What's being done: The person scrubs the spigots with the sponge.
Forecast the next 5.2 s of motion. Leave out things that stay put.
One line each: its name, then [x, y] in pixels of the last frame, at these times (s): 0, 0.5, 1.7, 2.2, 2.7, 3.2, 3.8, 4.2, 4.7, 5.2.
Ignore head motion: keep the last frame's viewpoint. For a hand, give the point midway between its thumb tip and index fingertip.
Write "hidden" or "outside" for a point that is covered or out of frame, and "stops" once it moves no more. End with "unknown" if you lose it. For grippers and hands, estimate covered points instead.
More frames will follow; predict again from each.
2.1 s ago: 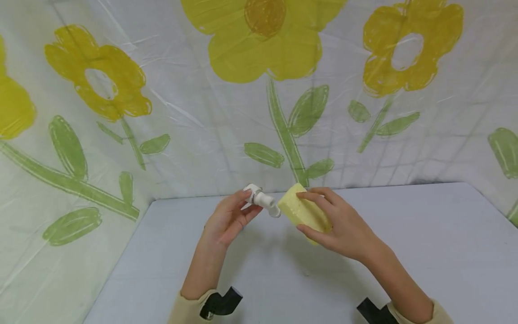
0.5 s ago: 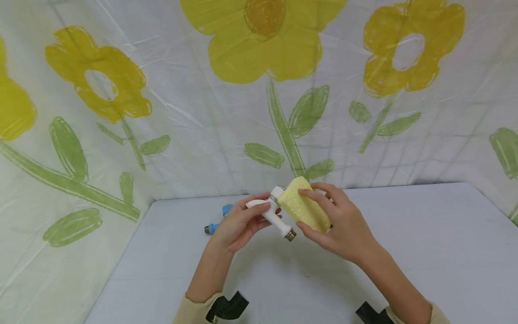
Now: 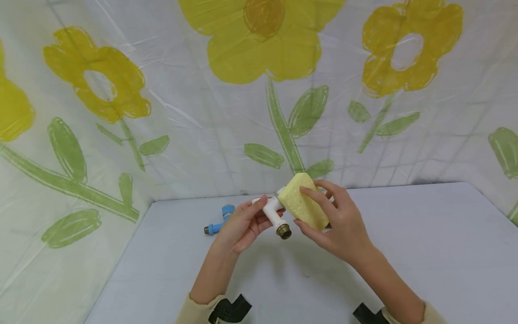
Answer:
white spigot: [272, 210] [273, 206] [276, 211] [279, 221] [278, 220] [277, 217] [283, 221] [282, 220] [282, 220] [276, 214]
yellow sponge: [303, 202] [301, 209] [306, 206] [308, 206] [310, 208] [312, 216] [321, 220] [321, 223] [321, 222] [314, 215]
left hand: [269, 199] [263, 201] [270, 204] [276, 212] [277, 215] [276, 217] [276, 224] [274, 223] [273, 223] [273, 216]
right hand: [296, 204] [296, 213] [300, 210] [299, 208] [302, 214] [303, 219] [312, 211] [310, 214] [311, 211] [305, 217]

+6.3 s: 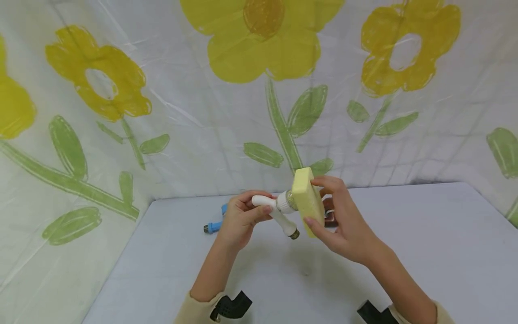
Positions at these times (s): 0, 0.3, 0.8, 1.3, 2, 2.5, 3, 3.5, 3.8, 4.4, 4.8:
yellow sponge: [308, 200] [309, 203] [317, 196] [319, 196] [330, 198] [336, 200] [342, 201] stops
left hand: [269, 202] [272, 205] [271, 205] [260, 193] [264, 197] [276, 209] [283, 214] [283, 216] [283, 215] stops
right hand: [306, 202] [301, 202] [311, 193] [312, 192] [323, 194] [329, 195] [334, 195] stops

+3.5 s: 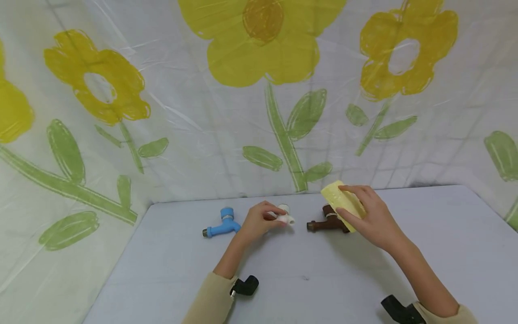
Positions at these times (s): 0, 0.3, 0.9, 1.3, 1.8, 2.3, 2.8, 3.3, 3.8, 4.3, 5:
blue spigot: [226, 225] [226, 225] [226, 225] [226, 225] [226, 225] [226, 225] [226, 225] [230, 224] [241, 215] [263, 206] [276, 201]
yellow sponge: [343, 204] [343, 205] [345, 205] [345, 205] [343, 204] [339, 204] [334, 204] [333, 205] [326, 204] [309, 207] [302, 205]
left hand: [283, 219] [283, 219] [283, 215] [283, 215] [261, 210] [227, 217] [220, 230] [221, 227] [233, 219] [256, 211] [271, 206]
right hand: [335, 199] [335, 200] [336, 200] [336, 200] [334, 200] [331, 200] [326, 199] [324, 200] [318, 200] [301, 204] [295, 204]

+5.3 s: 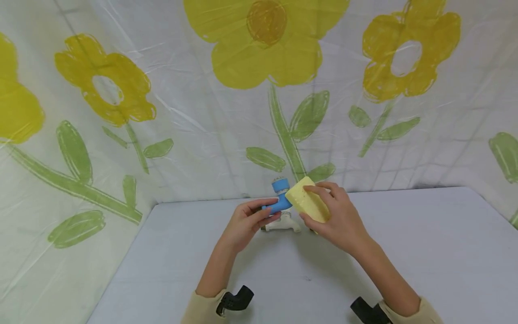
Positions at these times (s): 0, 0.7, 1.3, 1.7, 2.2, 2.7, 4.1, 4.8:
yellow sponge: [308, 202] [311, 201] [305, 205] [308, 203] [306, 205] [304, 207] [298, 217] [295, 216]
right hand: [301, 202] [302, 204] [297, 208] [300, 208] [298, 210] [295, 211] [290, 211] [290, 207]

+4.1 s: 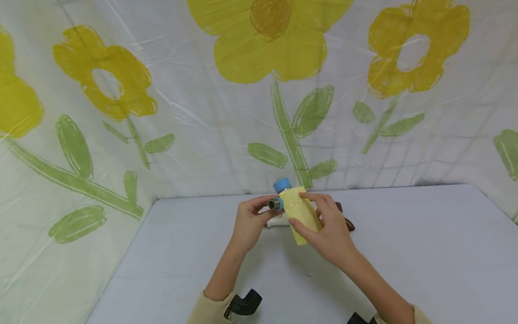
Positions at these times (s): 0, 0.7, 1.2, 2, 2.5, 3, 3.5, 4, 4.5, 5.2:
blue spigot: [279, 196] [277, 196] [281, 201] [285, 207] [279, 208] [279, 210] stops
yellow sponge: [300, 214] [298, 213] [298, 212] [305, 208] [307, 205] [316, 202] [317, 201] [317, 202] [318, 197] [312, 201]
left hand: [279, 206] [279, 203] [280, 208] [284, 208] [285, 209] [271, 198] [270, 197] stops
right hand: [292, 208] [292, 205] [293, 203] [299, 198] [302, 196] [309, 194] [312, 192] [311, 193] [309, 198] [304, 203]

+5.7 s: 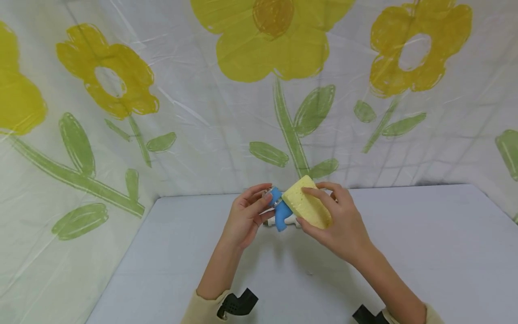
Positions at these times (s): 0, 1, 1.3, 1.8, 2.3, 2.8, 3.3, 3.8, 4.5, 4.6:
blue spigot: [281, 210] [276, 199] [278, 200] [275, 198] [274, 204] [283, 205] [277, 198] [274, 198] stops
yellow sponge: [307, 203] [299, 215] [303, 211] [300, 212] [301, 207] [304, 204] [300, 208] [299, 211] stops
right hand: [299, 207] [290, 220] [294, 215] [292, 217] [295, 209] [301, 203] [296, 207] [294, 211] stops

